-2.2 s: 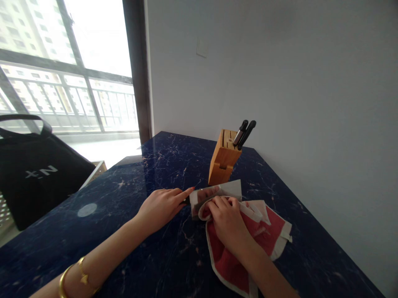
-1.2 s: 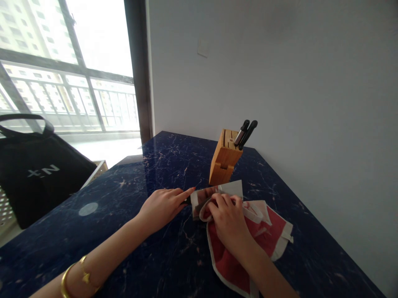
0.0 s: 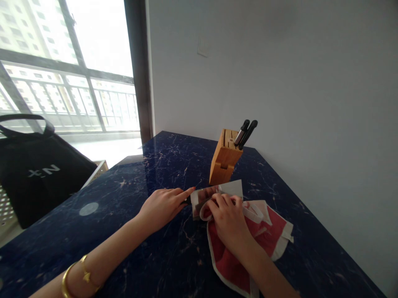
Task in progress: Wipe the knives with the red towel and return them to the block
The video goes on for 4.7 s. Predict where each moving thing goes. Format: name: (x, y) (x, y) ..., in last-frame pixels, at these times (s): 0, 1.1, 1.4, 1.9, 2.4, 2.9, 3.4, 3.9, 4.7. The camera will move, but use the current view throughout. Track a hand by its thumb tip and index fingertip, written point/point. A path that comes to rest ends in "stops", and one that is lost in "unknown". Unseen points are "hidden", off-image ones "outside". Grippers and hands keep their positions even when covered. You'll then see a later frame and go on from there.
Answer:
right hand: (217, 210)/(209, 209) (225, 201)/(215, 199) (216, 204)/(205, 198) (218, 205)/(207, 200) (227, 203)/(215, 201) (226, 205)/(216, 208) (227, 204)/(218, 207) (225, 203)/(216, 205) (218, 202)/(209, 199)

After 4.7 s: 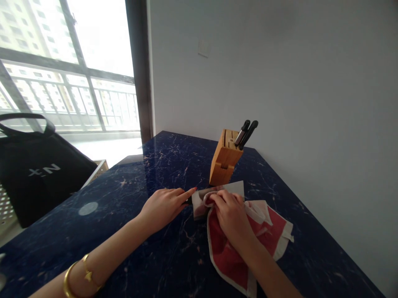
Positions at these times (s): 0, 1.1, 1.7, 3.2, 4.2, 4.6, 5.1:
steel cleaver with black handle: (208, 192) (208, 199) (210, 199) (210, 200) (208, 200) (206, 199) (209, 192)
red towel with white border: (251, 238) (248, 237) (248, 234) (247, 230) (247, 238) (249, 238) (250, 236)
right hand: (218, 202)/(209, 198) (222, 196)/(218, 188) (230, 194)/(224, 185) (244, 196)/(239, 189) (227, 202)/(217, 195) (224, 203)/(212, 196) (210, 207)/(199, 204)

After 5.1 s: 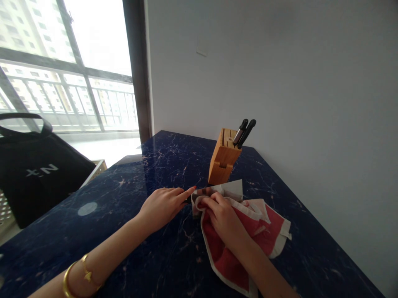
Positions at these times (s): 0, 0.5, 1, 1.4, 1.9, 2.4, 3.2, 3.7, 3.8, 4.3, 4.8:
steel cleaver with black handle: (208, 191) (208, 198) (207, 198) (208, 194) (211, 192) (226, 191) stops
left hand: (186, 203)/(195, 188) (186, 202)/(196, 186) (186, 201)/(195, 185) (186, 201)/(194, 186) (187, 202)/(196, 189) (193, 207)/(196, 200) (193, 208)/(199, 194) stops
right hand: (208, 206)/(198, 203) (241, 197)/(231, 193) (232, 204)/(221, 206) (207, 213)/(197, 216) (206, 205)/(199, 207) (204, 202)/(199, 198) (205, 205)/(202, 208) stops

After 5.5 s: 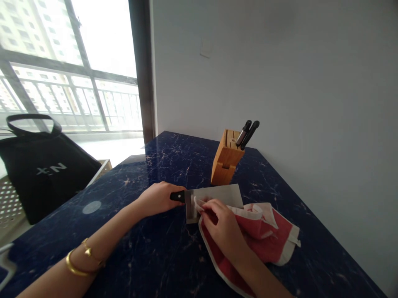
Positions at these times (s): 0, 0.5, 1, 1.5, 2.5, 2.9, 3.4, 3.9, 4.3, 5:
steel cleaver with black handle: (206, 196) (180, 171) (194, 161) (176, 163) (175, 163) (189, 160) (177, 173) (163, 168) (164, 168) (175, 173)
red towel with white border: (251, 237) (253, 239) (252, 237) (249, 235) (249, 235) (254, 239) (252, 238) (243, 240) (245, 237) (256, 225)
left hand: (182, 203)/(186, 196) (160, 186)/(166, 181) (186, 185)/(192, 193) (194, 187)/(199, 198) (201, 208)/(210, 187) (169, 167)/(184, 166) (172, 174)/(175, 170) (161, 169)/(162, 165) (162, 170)/(162, 166) (171, 173)/(172, 170)
right hand: (205, 212)/(200, 211) (210, 211)/(205, 205) (210, 207)/(204, 201) (206, 203)/(202, 200) (203, 202)/(197, 205) (214, 195)/(214, 206) (207, 200)/(208, 214) (213, 215)/(217, 195) (213, 243)/(205, 227) (222, 196)/(222, 198)

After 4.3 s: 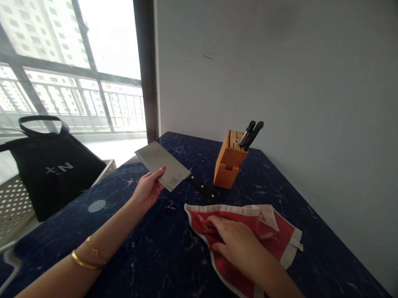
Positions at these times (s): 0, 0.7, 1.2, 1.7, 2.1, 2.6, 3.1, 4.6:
steel cleaver with black handle: (167, 169) (178, 174) (179, 172) (181, 172) (182, 170) (183, 169) (179, 168) (183, 170)
red towel with white border: (249, 240) (260, 228) (259, 222) (257, 223) (256, 223) (257, 225) (254, 223) (255, 227)
left hand: (165, 171)/(165, 167) (174, 174)/(175, 171) (182, 177)/(183, 174) (185, 181)/(188, 179) (188, 185)/(191, 180) (190, 186)/(192, 183) (185, 183)/(188, 179) (194, 192)/(196, 187)
right hand: (215, 245)/(208, 229) (225, 198)/(225, 200) (221, 195)/(219, 194) (222, 192)/(216, 190) (210, 198)/(210, 185) (217, 192)/(212, 184) (216, 199)/(211, 183) (219, 190)/(213, 184)

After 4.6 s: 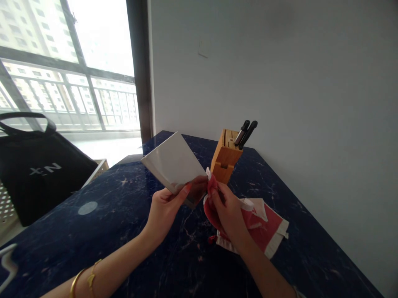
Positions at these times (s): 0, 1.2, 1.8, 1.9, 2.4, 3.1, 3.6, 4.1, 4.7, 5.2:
steel cleaver with black handle: (178, 169) (175, 165) (171, 165) (167, 162) (164, 160) (170, 150) (163, 175) (160, 170) (166, 187) (172, 195)
left hand: (190, 190)/(192, 186) (178, 179)/(181, 176) (174, 174)/(176, 175) (170, 171)/(171, 171) (162, 164)/(163, 160) (168, 168)/(183, 167) (172, 166)/(189, 181) (178, 176)/(184, 173) (194, 192)/(200, 185) (199, 197)/(203, 181)
right hand: (214, 188)/(208, 182) (211, 195)/(208, 199) (208, 198)/(205, 191) (209, 197)/(205, 191) (206, 202)/(206, 202) (214, 199)/(213, 192) (219, 197)/(214, 185) (220, 193)/(212, 181) (211, 197)/(211, 192) (212, 195)/(214, 196)

